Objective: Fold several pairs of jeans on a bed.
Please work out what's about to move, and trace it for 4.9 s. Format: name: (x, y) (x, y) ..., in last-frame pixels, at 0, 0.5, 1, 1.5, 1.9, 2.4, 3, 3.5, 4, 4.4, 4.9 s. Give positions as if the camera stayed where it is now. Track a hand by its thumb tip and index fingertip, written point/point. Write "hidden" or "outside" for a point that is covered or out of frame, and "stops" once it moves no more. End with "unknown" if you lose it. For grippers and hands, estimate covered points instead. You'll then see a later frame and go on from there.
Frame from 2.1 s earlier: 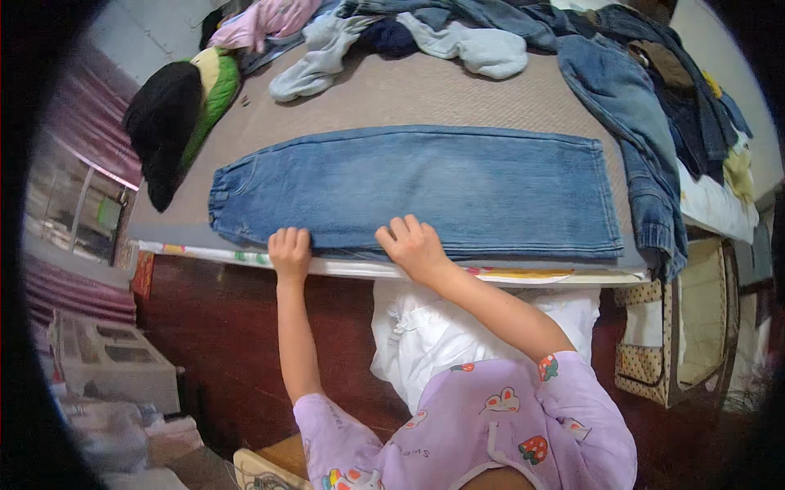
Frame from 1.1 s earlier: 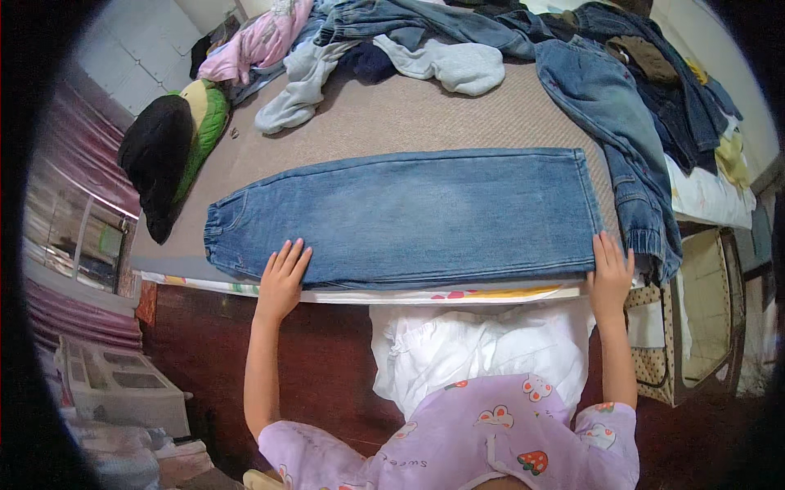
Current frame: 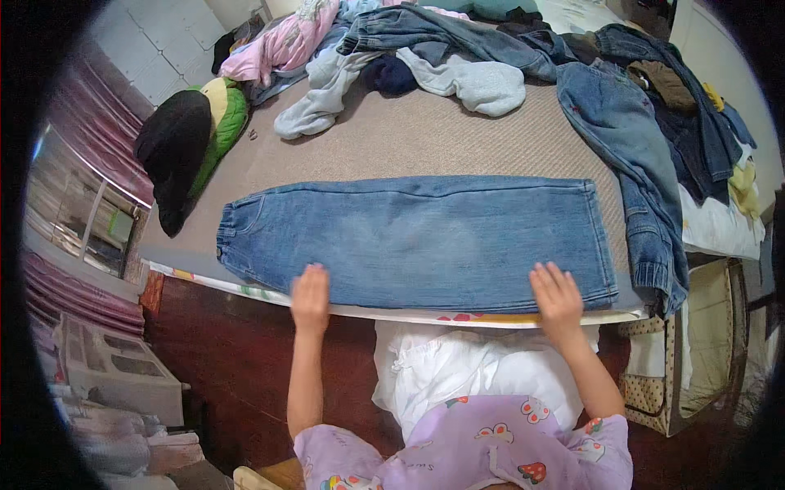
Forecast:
plain blue jeans: (417, 243) (417, 243) (426, 242) (429, 238) (418, 244) (396, 244) (415, 236) (436, 241) (481, 251) (485, 249) (506, 253)
left hand: (321, 287)/(323, 274) (302, 310)/(307, 283) (362, 204)/(347, 200) (363, 182)/(341, 190) (363, 184)/(351, 182) (353, 238)/(335, 213) (248, 247)/(235, 257) (255, 245)/(258, 247) (260, 240)/(264, 240) (571, 333)/(568, 264) (634, 275)/(645, 240)
right hand: (536, 295)/(532, 277) (613, 303)/(605, 268) (496, 200)/(505, 182) (513, 182)/(541, 183) (499, 187)/(511, 163) (423, 228)/(428, 197) (602, 242)/(622, 228) (610, 259)/(602, 253) (667, 269)/(661, 260) (673, 257)/(667, 248) (682, 220)/(663, 220)

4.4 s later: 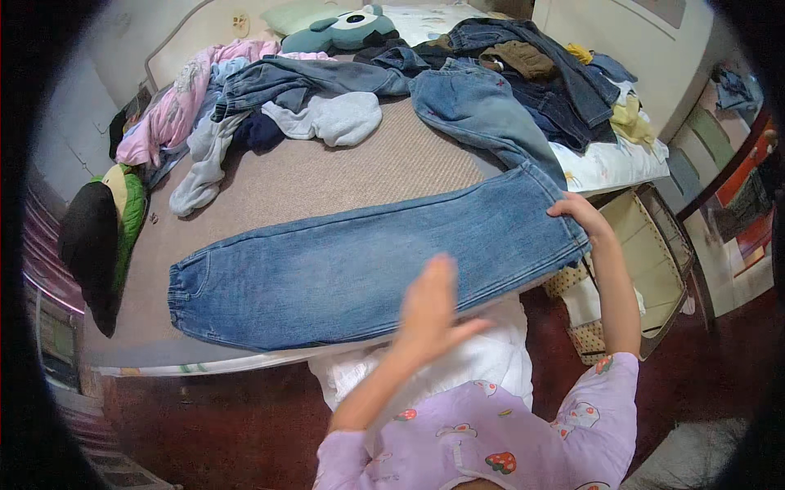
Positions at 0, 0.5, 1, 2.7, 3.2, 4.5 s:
plain blue jeans: (368, 269) (379, 267) (373, 267) (267, 298) (279, 279) (256, 280)
left hand: (469, 316)/(439, 257) (511, 244)/(511, 208) (499, 222)/(502, 189) (191, 321)/(186, 342) (205, 309)/(193, 316) (336, 322)/(306, 296)
right hand: (552, 211)/(545, 207) (547, 176)/(528, 184) (492, 160)/(492, 151) (221, 289)/(209, 263) (330, 238)/(331, 209) (311, 261)/(301, 238)

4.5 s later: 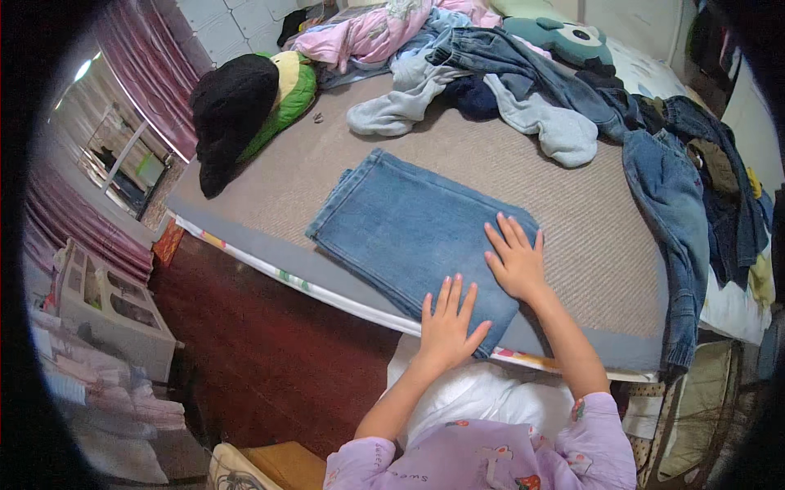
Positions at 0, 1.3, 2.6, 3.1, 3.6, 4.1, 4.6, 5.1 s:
plain blue jeans: (423, 239) (305, 194) (289, 183) stops
blue jeans with red bows: (672, 214) (672, 214) (672, 214) (672, 214) (672, 214) (676, 222) (576, 253) (562, 253)
left hand: (485, 324)/(472, 285) (322, 244)/(322, 222) (398, 235)/(397, 214) (409, 241)/(410, 225) (411, 240)/(411, 227) (413, 241)/(413, 227) (405, 234)/(405, 225) (498, 319)/(496, 280)
right hand: (490, 253)/(491, 226) (357, 220)/(371, 193) (602, 301)/(620, 281) (604, 301)/(621, 283) (690, 289)/(704, 288) (671, 293)/(687, 296) (485, 343)/(496, 317) (620, 259)/(638, 236)

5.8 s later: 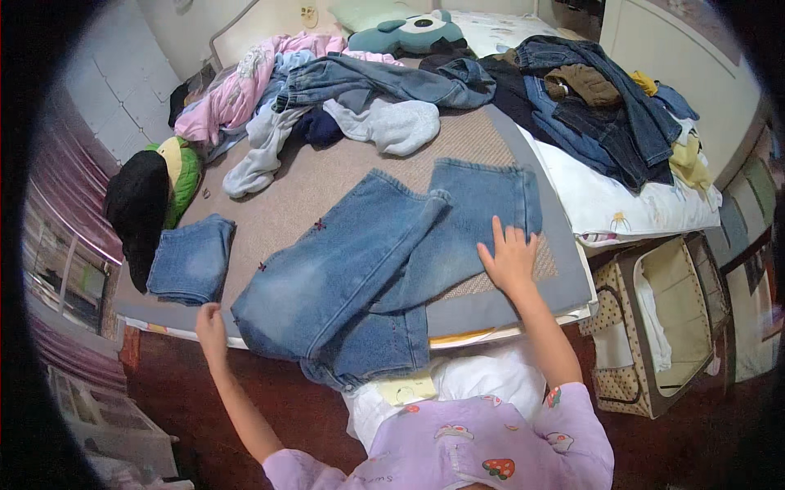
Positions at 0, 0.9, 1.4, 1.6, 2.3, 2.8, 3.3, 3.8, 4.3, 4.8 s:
blue jeans with red bows: (368, 276) (388, 283) (390, 293) (376, 292) (380, 284) (308, 319) (297, 414) (304, 318) (300, 310) (420, 231)
left hand: (215, 311)/(216, 308) (262, 205)/(249, 194) (293, 400)/(290, 399) (348, 384)/(340, 378) (283, 317)/(300, 291) (164, 358)/(144, 310) (80, 327)/(63, 288) (57, 283)/(45, 252) (69, 212)/(58, 185) (273, 221)/(256, 208)
right hand: (481, 247)/(500, 221) (535, 209)/(546, 216) (503, 160)/(512, 163) (516, 178)/(527, 181) (423, 355)/(411, 347) (409, 437)/(393, 426) (343, 370)/(304, 367) (456, 81)/(466, 84) (500, 253)/(522, 238) (597, 258)/(611, 256)

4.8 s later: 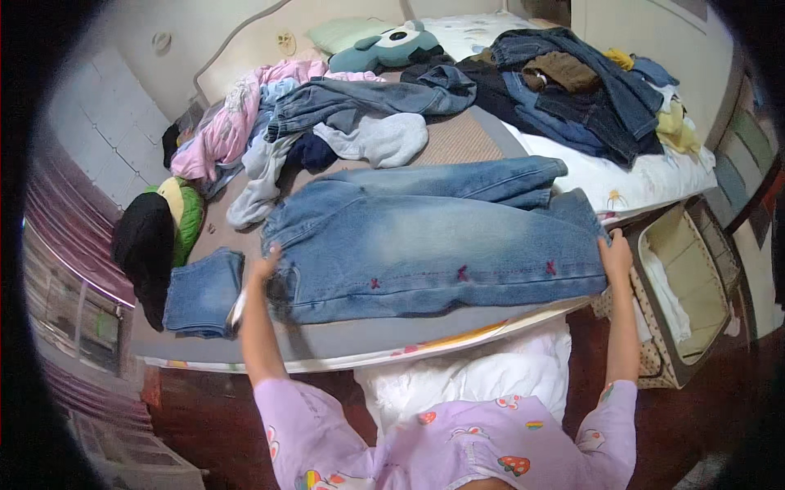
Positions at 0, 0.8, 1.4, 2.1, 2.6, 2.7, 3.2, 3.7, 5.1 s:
blue jeans with red bows: (423, 239) (406, 266) (405, 264) (402, 262) (399, 264) (393, 267) (397, 261) (402, 263) (405, 261)
left hand: (279, 248)/(260, 237) (259, 346)/(245, 344) outside outside (475, 332)/(495, 309) (539, 352)/(552, 332) (571, 390)/(575, 382) (360, 420)/(381, 401) (395, 265)/(393, 259)
right hand: (600, 241)/(614, 236) (512, 328)/(489, 296) (518, 322)/(498, 296) (521, 157)/(522, 148) (507, 145)/(522, 131) (501, 150)/(516, 137) (516, 145)/(532, 140) (463, 149)/(452, 139) (487, 98)/(486, 96)

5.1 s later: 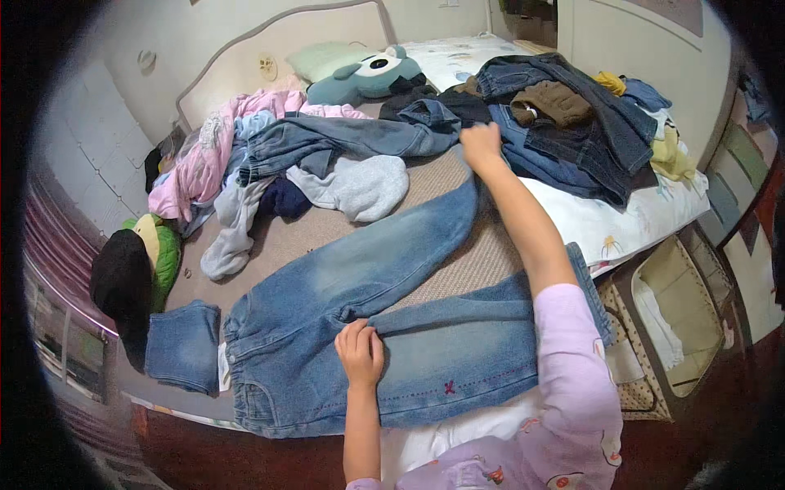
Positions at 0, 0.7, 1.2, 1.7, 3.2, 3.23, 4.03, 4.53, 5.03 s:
blue jeans with red bows: (386, 318) (393, 322) (388, 314) (390, 314) (388, 312) (385, 307) (386, 309) (382, 296) (372, 306)
left hand: (374, 335)/(371, 329) (366, 336)/(364, 331) (366, 333)/(365, 329) (358, 331)/(357, 328) (307, 281)/(292, 267) (318, 273)/(305, 259) (343, 265)/(336, 255) (336, 226)/(321, 225) (302, 266)/(289, 254)
right hand: (469, 142)/(468, 139) (519, 185)/(525, 196) (475, 157)/(501, 140) (506, 189)/(514, 184) (469, 175)/(481, 159) (459, 177)/(466, 160) (430, 203)/(423, 193) (429, 170)/(430, 162) (388, 217)/(385, 194)

